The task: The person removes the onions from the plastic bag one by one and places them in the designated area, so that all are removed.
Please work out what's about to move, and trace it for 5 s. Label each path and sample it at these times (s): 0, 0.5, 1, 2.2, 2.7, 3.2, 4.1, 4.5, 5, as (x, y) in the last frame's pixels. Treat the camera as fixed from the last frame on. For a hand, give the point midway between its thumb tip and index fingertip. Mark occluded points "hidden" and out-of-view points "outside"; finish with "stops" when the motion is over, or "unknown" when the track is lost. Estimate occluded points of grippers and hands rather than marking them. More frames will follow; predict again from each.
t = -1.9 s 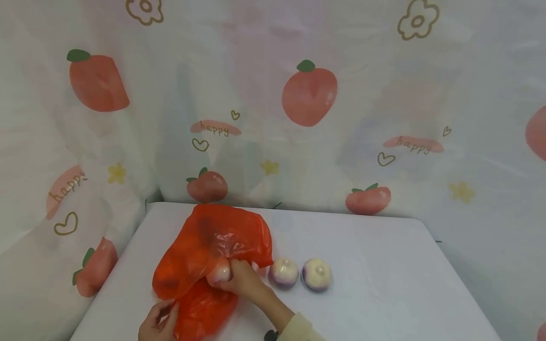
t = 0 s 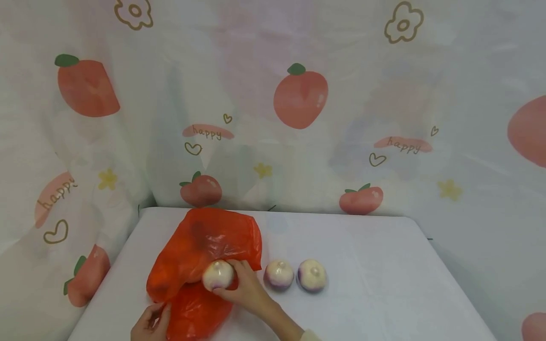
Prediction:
white and purple onion: (218, 277) (208, 273) (201, 274) (237, 286) (262, 277) (288, 266) (338, 265) (346, 275) (346, 281)
left hand: (179, 304) (170, 306) (163, 308) (171, 305) (174, 304) (173, 305) stops
right hand: (228, 274) (218, 265) (210, 265) (249, 284) (274, 276) (301, 264) (351, 263) (360, 272) (359, 280)

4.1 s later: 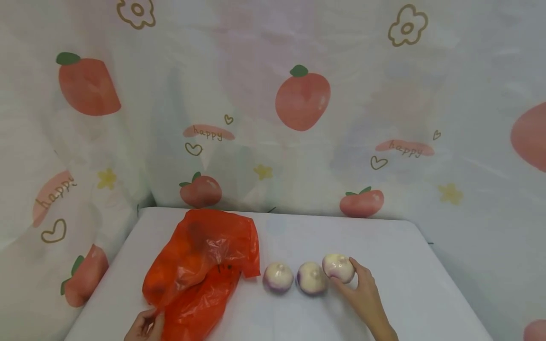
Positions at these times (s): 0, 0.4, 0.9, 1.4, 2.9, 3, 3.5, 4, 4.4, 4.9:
red plastic bag: (200, 267) (200, 267) (199, 268) (199, 268) (199, 267) (200, 267) (201, 267) (195, 267) (188, 270) (187, 270)
white and purple onion: (338, 269) (346, 279) (346, 284) stops
right hand: (351, 267) (360, 276) (358, 284) (358, 279) (215, 289) (214, 288) (222, 294) (218, 300) (212, 301) (202, 284)

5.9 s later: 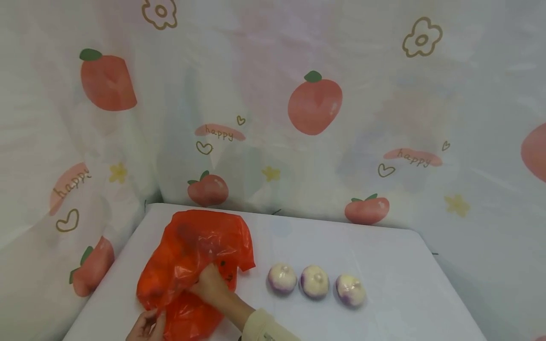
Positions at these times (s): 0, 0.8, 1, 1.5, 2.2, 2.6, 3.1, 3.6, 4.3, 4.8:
white and purple onion: hidden hidden hidden (201, 285) (214, 287) (227, 286) (248, 275) (274, 267) (317, 250) (349, 249)
right hand: (192, 270) (195, 278) (197, 277) (210, 282) (225, 283) (240, 284) (260, 274) (286, 266) (329, 250) (360, 248)

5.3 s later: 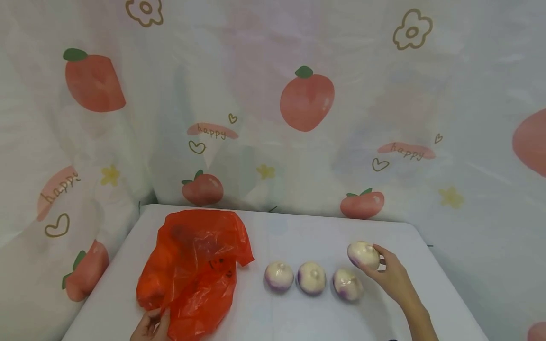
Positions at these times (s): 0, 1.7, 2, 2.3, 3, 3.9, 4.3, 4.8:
white and purple onion: (363, 256) hidden (379, 290) stops

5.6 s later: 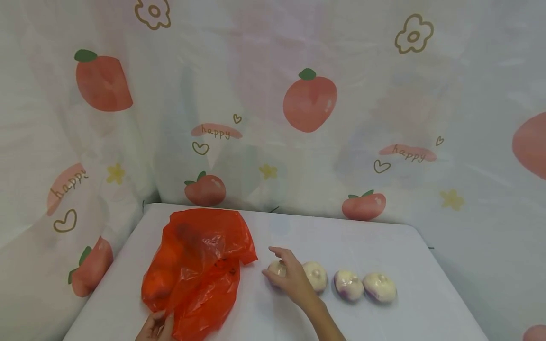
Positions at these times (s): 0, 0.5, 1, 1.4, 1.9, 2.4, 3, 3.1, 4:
right hand: (275, 258) (259, 262) (251, 266) (241, 271) (230, 276) (222, 278) (215, 277) (215, 276) (205, 273)

